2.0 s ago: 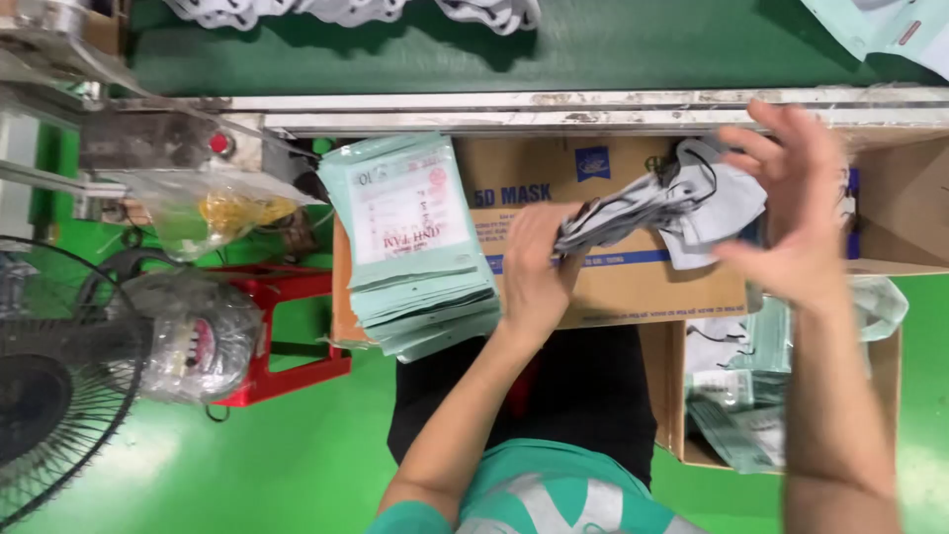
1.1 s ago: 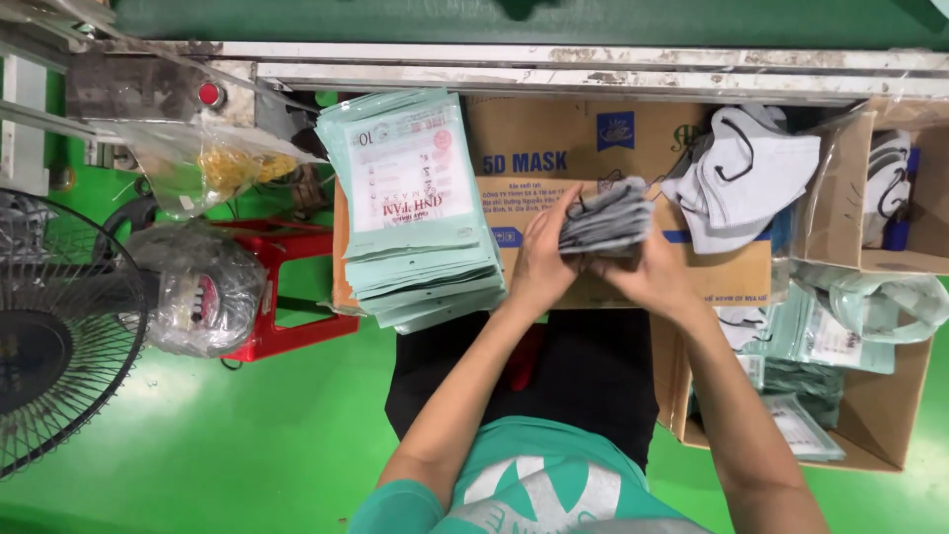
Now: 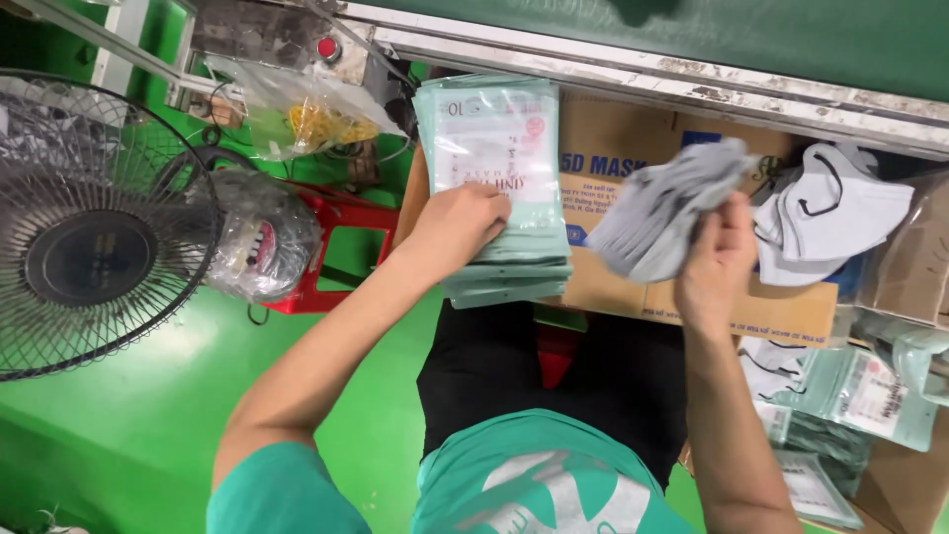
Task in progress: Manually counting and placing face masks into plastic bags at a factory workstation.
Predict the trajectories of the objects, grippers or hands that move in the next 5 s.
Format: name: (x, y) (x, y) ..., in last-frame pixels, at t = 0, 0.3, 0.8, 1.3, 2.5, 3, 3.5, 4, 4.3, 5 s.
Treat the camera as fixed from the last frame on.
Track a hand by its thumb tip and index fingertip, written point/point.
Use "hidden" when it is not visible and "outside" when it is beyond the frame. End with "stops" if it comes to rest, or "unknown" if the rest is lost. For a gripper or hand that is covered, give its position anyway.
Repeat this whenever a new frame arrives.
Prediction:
stack of grey face masks: (667, 211) (567, 219) (682, 257) (646, 209) (713, 287) outside hidden hidden hidden hidden
mint green plastic mask bag: (492, 166) (504, 140) (634, 205) (621, 139) (783, 264) outside outside stops
stack of grey face masks: hidden hidden hidden hidden hidden outside (897, 72) (708, 248) (704, 243) (685, 242)
left hand: (499, 226)/(493, 221) (522, 204)/(532, 178) (644, 267)/(649, 259) (626, 224)/(611, 199) (689, 253)/(679, 261) (841, 141)/(915, 37) (814, 59)/(866, 36) (677, 297)/(654, 196) (680, 287)/(657, 187) (655, 266)/(640, 205)
right hand: (706, 211)/(703, 189) (580, 200)/(591, 171) (687, 223)/(710, 215) (683, 252)/(682, 221) (758, 262)/(763, 258) outside (908, 159)/outside (688, 285)/(745, 185) (687, 278)/(745, 188) (668, 278)/(730, 217)

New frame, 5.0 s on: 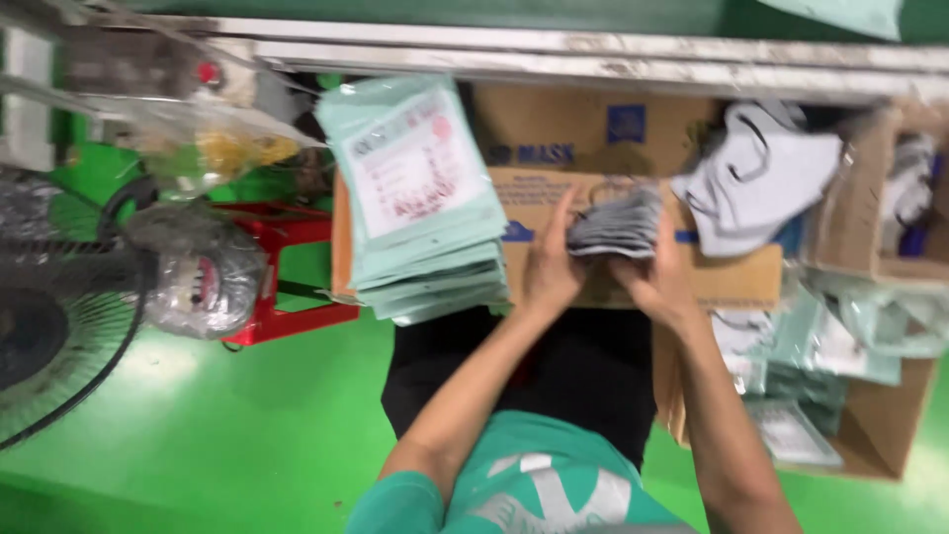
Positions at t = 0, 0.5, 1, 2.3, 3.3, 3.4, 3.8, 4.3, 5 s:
stack of grey face masks: (614, 225) (637, 210) (513, 241) (617, 208) (648, 307) (645, 304) outside hidden hidden
mint green plastic mask bag: (411, 166) (426, 185) (461, 161) (610, 198) (658, 291) (657, 288) outside outside hidden
stack of grey face masks: hidden hidden hidden hidden hidden hidden outside (788, 217) (673, 250)
left hand: (597, 248)/(572, 188) (450, 249)/(445, 240) (462, 230)/(466, 216) (641, 363)/(657, 335) (593, 269)/(587, 275) (607, 275)/(609, 266) outside (672, 225)/(739, 186) (623, 271)/(629, 201)
right hand: (608, 261)/(657, 191) (671, 208)/(669, 188) (536, 219)/(531, 202) (656, 246)/(669, 214) (685, 260)/(694, 262) (668, 281)/(665, 275) (857, 81)/(933, 12) (695, 216)/(739, 144) (631, 278)/(711, 190)

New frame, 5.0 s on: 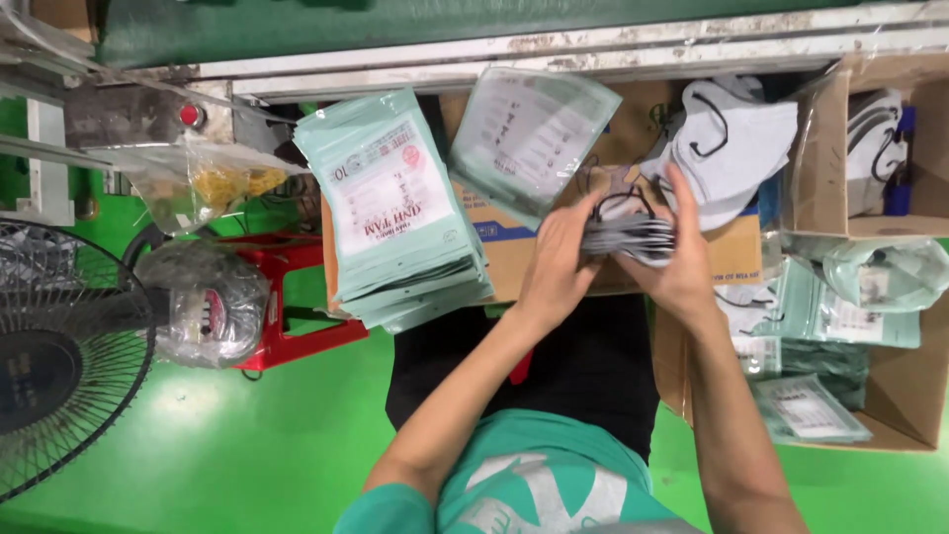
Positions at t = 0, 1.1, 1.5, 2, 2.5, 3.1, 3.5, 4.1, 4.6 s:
stack of grey face masks: (629, 233) (710, 256) (758, 250) (652, 258) (623, 268) (614, 238) (621, 209) (603, 394) (514, 403)
mint green plastic mask bag: (531, 141) (535, 143) (569, 177) (553, 162) (590, 182) (576, 180) (605, 189) (614, 362) (550, 365)
left hand: (601, 261)/(593, 192) (569, 193)/(571, 183) (530, 203)/(506, 189) (564, 236)/(569, 223) (588, 232)/(590, 216) (605, 245)/(590, 220) (617, 287)/(616, 264) (551, 380)/(551, 369) (464, 360)/(461, 346)
right hand: (608, 267)/(672, 172) (732, 273)/(744, 248) (776, 273)/(789, 257) (678, 258)/(688, 240) (638, 251)/(653, 241) (657, 228)/(704, 196) (641, 264)/(637, 250) (656, 371)/(675, 354) (603, 347)/(601, 342)

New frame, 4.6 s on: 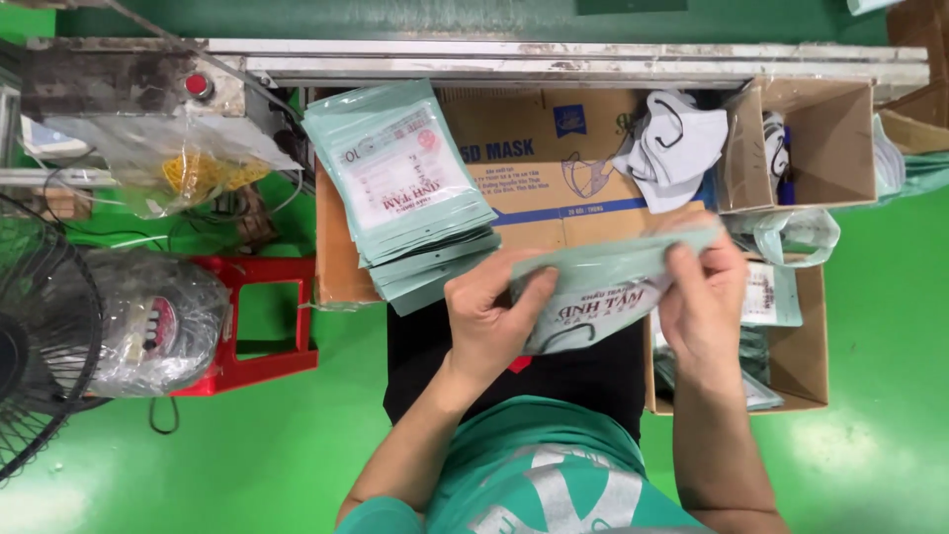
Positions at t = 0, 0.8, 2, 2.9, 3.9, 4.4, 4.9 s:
stack of grey face masks: (596, 309) (450, 148) hidden hidden hidden hidden hidden
mint green plastic mask bag: (605, 289) (519, 185) outside stops
stack of grey face masks: hidden outside (591, 150) (535, 156) (449, 202) (542, 172) (541, 172)
mint green plastic mask bag: (397, 171) (397, 171) (397, 171) (380, 161) (381, 146) (476, 132) (504, 157)
left hand: (550, 270)/(546, 258) (405, 129)/(394, 108) (581, 212)/(542, 123) (398, 220)/(400, 210) (403, 210)/(399, 193) (515, 200)/(515, 187) (521, 197)/(503, 169)
right hand: (673, 248)/(668, 246) (475, 140)/(474, 143) (575, 193)/(616, 112) (563, 147)/(550, 114) (470, 188)/(467, 168) (542, 169)/(551, 143) (568, 173)/(622, 141)

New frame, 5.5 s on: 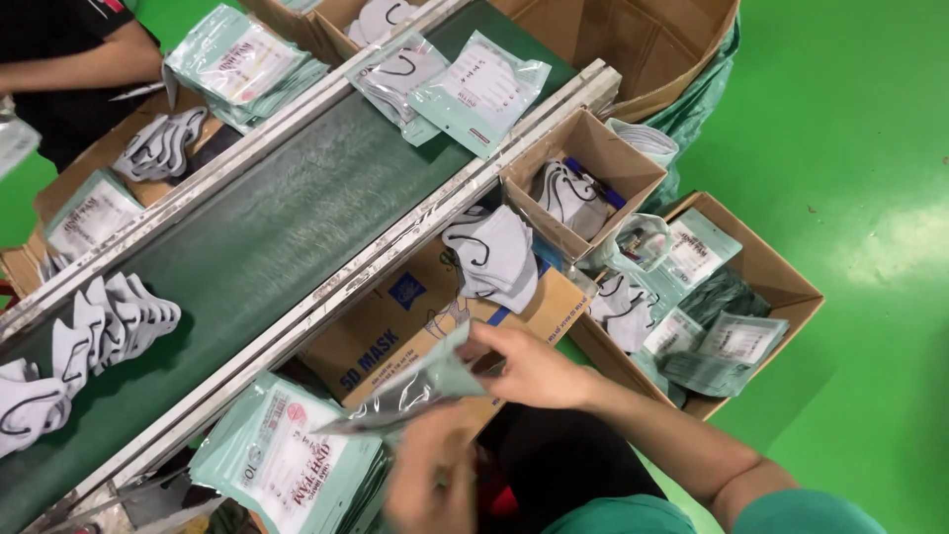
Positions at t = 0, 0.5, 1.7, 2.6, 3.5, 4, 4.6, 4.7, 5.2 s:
stack of grey face masks: (408, 398) (446, 424) (434, 293) (419, 115) (419, 115) hidden hidden hidden hidden
mint green plastic mask bag: (408, 392) (447, 408) (451, 273) (445, 115) stops
stack of grey face masks: (116, 323) (116, 323) (116, 323) (453, 305) (461, 334) (474, 352) (446, 321) (423, 346) (411, 413)
left hand: (468, 436)/(452, 411) (439, 413)/(426, 403) (345, 373)/(283, 358) (341, 362)/(297, 328) (453, 392)/(368, 352) (470, 377)/(417, 350) (346, 497)/(337, 493) (345, 489)/(338, 489) (300, 485)/(283, 485)
right hand: (467, 379)/(452, 364) (476, 408)/(457, 394) (404, 275)/(408, 265) (431, 329)/(416, 299) (465, 350)/(449, 274) (467, 394)/(435, 310) (446, 316)/(431, 304) (426, 336)/(402, 325) (380, 429)/(377, 417)

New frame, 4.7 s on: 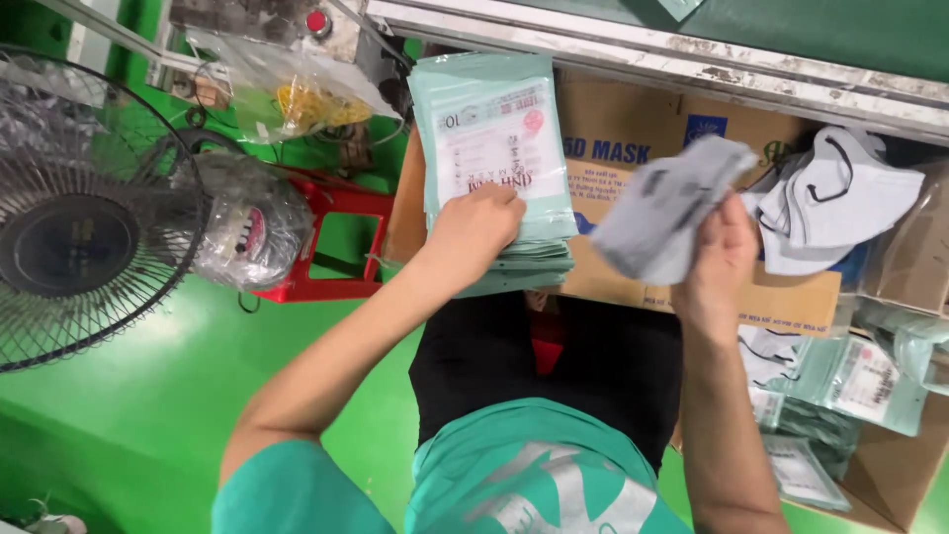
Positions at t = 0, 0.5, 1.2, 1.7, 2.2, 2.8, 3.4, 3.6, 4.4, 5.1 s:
stack of grey face masks: (670, 211) (593, 238) (665, 224) (679, 245) (738, 313) (718, 319) (703, 263) (880, 137) hidden hidden
mint green plastic mask bag: (494, 148) (547, 145) (639, 147) (687, 239) (785, 302) (756, 307) (720, 241) (902, 133) outside outside
stack of grey face masks: outside outside outside outside outside hidden hidden hidden (573, 53) (699, 276)
left hand: (507, 226)/(507, 220) (543, 194)/(548, 179) (643, 226)/(620, 189) (704, 406)/(706, 382) (684, 275)/(692, 254) (696, 292)/(705, 276) (659, 255)/(660, 244) (621, 235)/(620, 173) (609, 140)/(602, 59) (665, 302)/(660, 202)
right hand: (729, 217)/(718, 181) (604, 229)/(612, 218) (704, 245)/(717, 220) (732, 289)/(741, 261) (832, 306)/(864, 292) (763, 294)/(762, 304) (722, 265)/(737, 279) outside (678, 120)/(645, 66) (662, 303)/(748, 226)

